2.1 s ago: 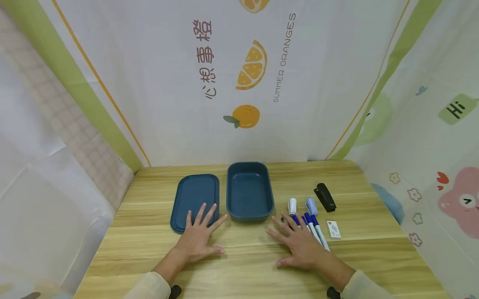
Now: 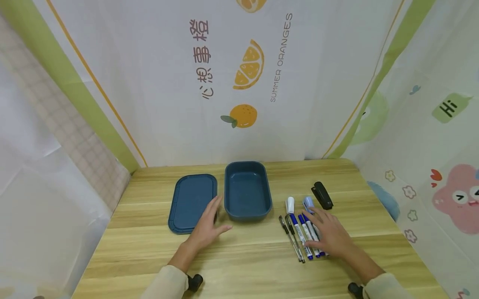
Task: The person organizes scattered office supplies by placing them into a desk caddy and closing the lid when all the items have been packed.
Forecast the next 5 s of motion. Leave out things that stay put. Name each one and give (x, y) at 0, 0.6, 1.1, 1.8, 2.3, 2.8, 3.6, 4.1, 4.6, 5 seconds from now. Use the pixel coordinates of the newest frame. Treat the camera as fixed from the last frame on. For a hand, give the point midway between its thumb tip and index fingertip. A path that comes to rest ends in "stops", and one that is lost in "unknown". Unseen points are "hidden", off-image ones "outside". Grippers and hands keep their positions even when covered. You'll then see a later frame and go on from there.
small white staple box: (331, 227) (331, 227) (331, 227) (331, 227) (331, 226) (332, 227) (321, 217) (308, 213) (295, 208) (285, 203)
left hand: (223, 211) (221, 207) (223, 207) (228, 203) stops
right hand: (300, 228) (312, 223) (318, 223) (323, 224) (324, 226) (325, 227) (316, 217) (302, 214) (289, 209) (278, 205)

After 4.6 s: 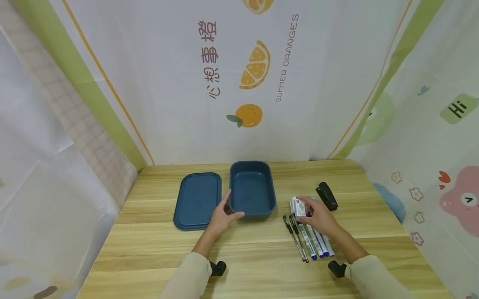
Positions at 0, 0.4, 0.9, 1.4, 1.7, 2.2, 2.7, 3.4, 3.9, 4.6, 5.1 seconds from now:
small white staple box: (299, 208) (289, 202) (279, 198) (275, 195) (271, 197) (270, 199) (266, 203) stops
right hand: (293, 209) (282, 204) (272, 198) (269, 196) (264, 197) (264, 200) (268, 196) (281, 204) (287, 211) (300, 216) (309, 220)

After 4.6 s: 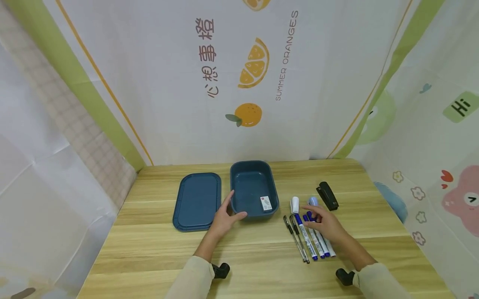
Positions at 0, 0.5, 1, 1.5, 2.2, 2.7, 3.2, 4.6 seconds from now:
white marker with blue cap: (327, 240) (327, 240) (327, 240) (325, 237) (326, 235) (324, 230) (313, 222) (279, 202)
right hand: (301, 216) (310, 220) (314, 225) (313, 229) (314, 229) (313, 224) (303, 218) (270, 197)

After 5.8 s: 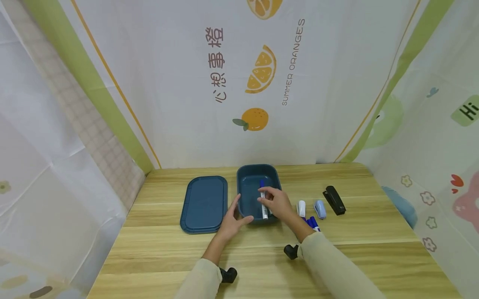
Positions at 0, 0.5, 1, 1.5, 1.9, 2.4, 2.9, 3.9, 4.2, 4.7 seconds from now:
white marker with blue cap: (263, 199) (256, 198) (250, 201) (245, 201) stops
right hand: (255, 196) (247, 194) (245, 195) (253, 198) (265, 202) (284, 208) (299, 215) (310, 229) stops

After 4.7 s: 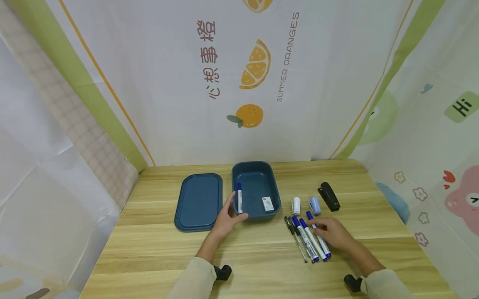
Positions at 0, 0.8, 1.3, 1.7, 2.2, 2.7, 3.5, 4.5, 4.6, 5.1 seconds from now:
white marker with blue cap: (319, 235) (299, 221) (279, 214) (266, 204) (260, 195) (254, 195) (243, 199) stops
right hand: (307, 228) (288, 215) (270, 206) (258, 197) (252, 188) (247, 187) (247, 189) (269, 198) (272, 201) (281, 210)

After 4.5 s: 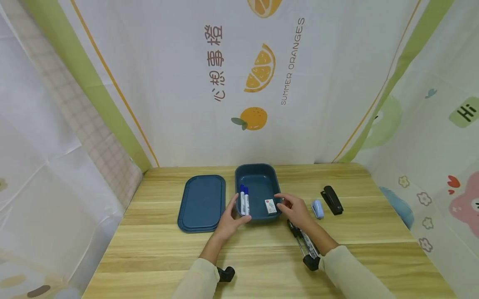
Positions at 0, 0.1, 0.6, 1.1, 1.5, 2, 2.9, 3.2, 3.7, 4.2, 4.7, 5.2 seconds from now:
white marker with blue cap: (320, 248) (320, 248) (320, 248) (320, 248) (320, 248) (317, 244) (318, 244) (316, 238) (304, 225) (292, 217) (284, 208) (274, 200)
right hand: (273, 200) (275, 203) (284, 212) (295, 222) (300, 227) (304, 231) (307, 235) (305, 229) (296, 216) (284, 206) (277, 198) (268, 190)

